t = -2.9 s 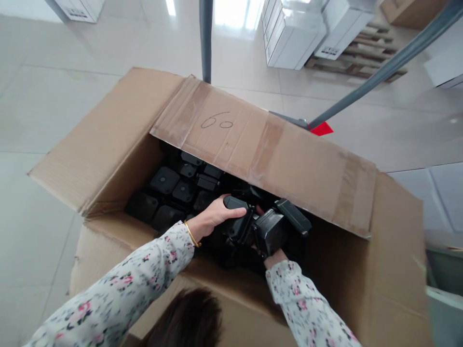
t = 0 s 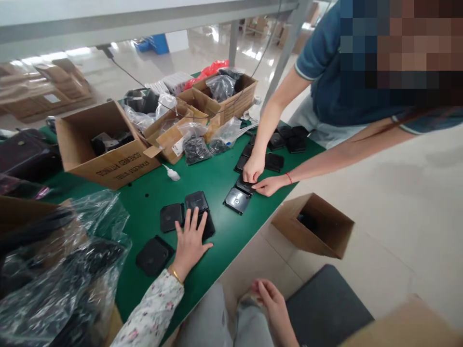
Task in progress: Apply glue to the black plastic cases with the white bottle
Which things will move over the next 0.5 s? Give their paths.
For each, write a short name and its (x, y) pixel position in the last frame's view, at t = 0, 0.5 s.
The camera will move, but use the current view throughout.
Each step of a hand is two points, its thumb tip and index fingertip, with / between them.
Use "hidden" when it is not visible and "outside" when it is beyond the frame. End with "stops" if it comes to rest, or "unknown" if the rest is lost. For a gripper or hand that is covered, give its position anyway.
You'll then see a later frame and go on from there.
small stack of black plastic cases: (199, 214) (232, 252)
left hand: (206, 237)/(202, 214) (268, 276)/(267, 258)
right hand: (260, 282)/(254, 284) outside

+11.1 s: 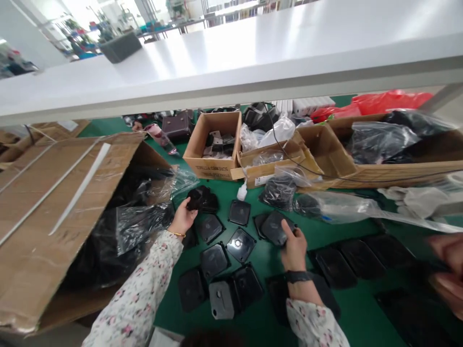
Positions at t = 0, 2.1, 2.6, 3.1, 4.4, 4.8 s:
white glue bottle: (242, 192) outside outside outside outside outside
stack of black plastic cases: (203, 200) (186, 211) stops
black plastic case: hidden (241, 291) (245, 290) (287, 298) (306, 281) (306, 281)
black plastic case: hidden (267, 256) (267, 256) (267, 256) (274, 257) (242, 290)
right hand: (283, 220)/(286, 223) outside outside outside outside outside

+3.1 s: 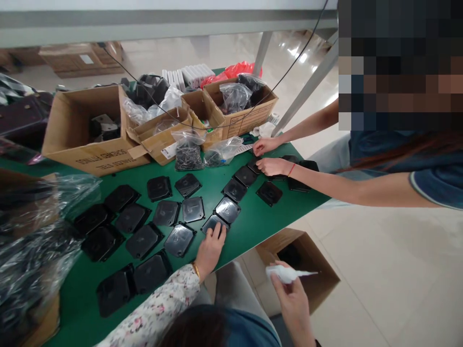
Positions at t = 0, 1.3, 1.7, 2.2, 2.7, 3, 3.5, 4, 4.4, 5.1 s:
white glue bottle: (284, 274) (255, 238) (230, 223) (185, 237) (187, 236) (179, 242) (88, 303) hidden hidden hidden
black plastic case: (215, 227) (222, 213) stops
black plastic case: (192, 209) (195, 206) (154, 238) (120, 256) (117, 255) (121, 250) (107, 250) (98, 256) (88, 257) (88, 265)
left hand: (219, 243)/(225, 228) (199, 220)/(193, 192) (154, 261)/(124, 224) (114, 283)/(37, 262) (109, 281)/(19, 265) (115, 279)/(26, 257) (98, 282)/outside (81, 296)/outside (73, 298)/outside (73, 303)/outside
right hand: (272, 275)/(275, 265) (262, 237)/(256, 234) (232, 218)/(233, 213) (168, 241)/(189, 220) (168, 246)/(191, 220) (153, 257)/(181, 222) (37, 344)/(85, 270) unknown

